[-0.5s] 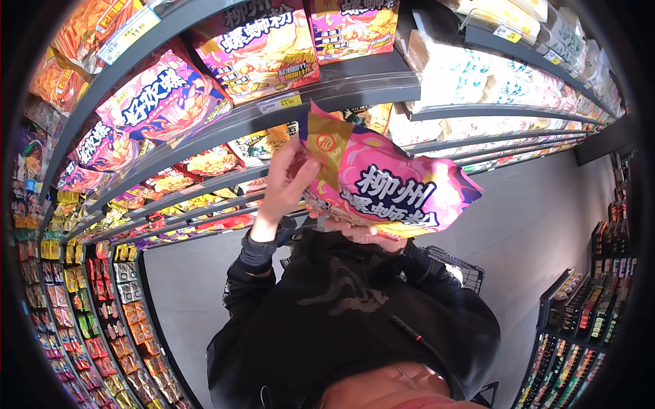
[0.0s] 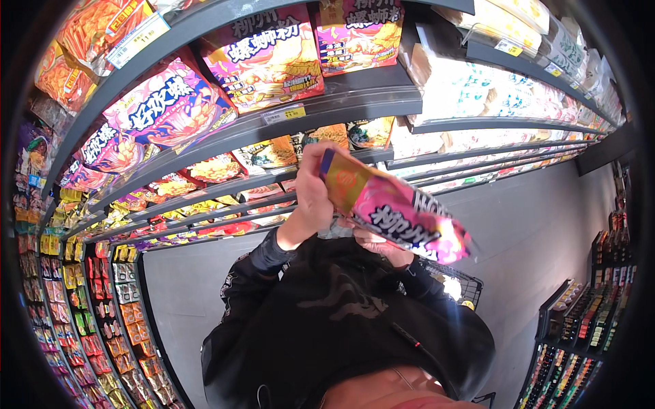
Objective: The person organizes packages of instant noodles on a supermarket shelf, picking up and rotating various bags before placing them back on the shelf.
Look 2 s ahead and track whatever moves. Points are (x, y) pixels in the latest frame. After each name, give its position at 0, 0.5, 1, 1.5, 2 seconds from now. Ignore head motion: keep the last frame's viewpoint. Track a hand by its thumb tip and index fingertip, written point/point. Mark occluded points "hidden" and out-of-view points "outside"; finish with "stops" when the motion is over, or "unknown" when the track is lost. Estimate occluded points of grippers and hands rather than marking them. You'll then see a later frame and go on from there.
pink Liuzhou snail noodle bag: (397, 212) (415, 155) (397, 34) (393, 45) (383, 45)
left hand: (315, 183)/(338, 154) (355, 105)/(350, 105) (339, 15)/(329, 15) (339, 24)/(335, 25) (347, 49)/(327, 24)
right hand: (374, 199)/(347, 201) (397, 191)/(359, 182) (436, 83)/(436, 54) (420, 91)/(431, 68) (402, 71)/(415, 44)

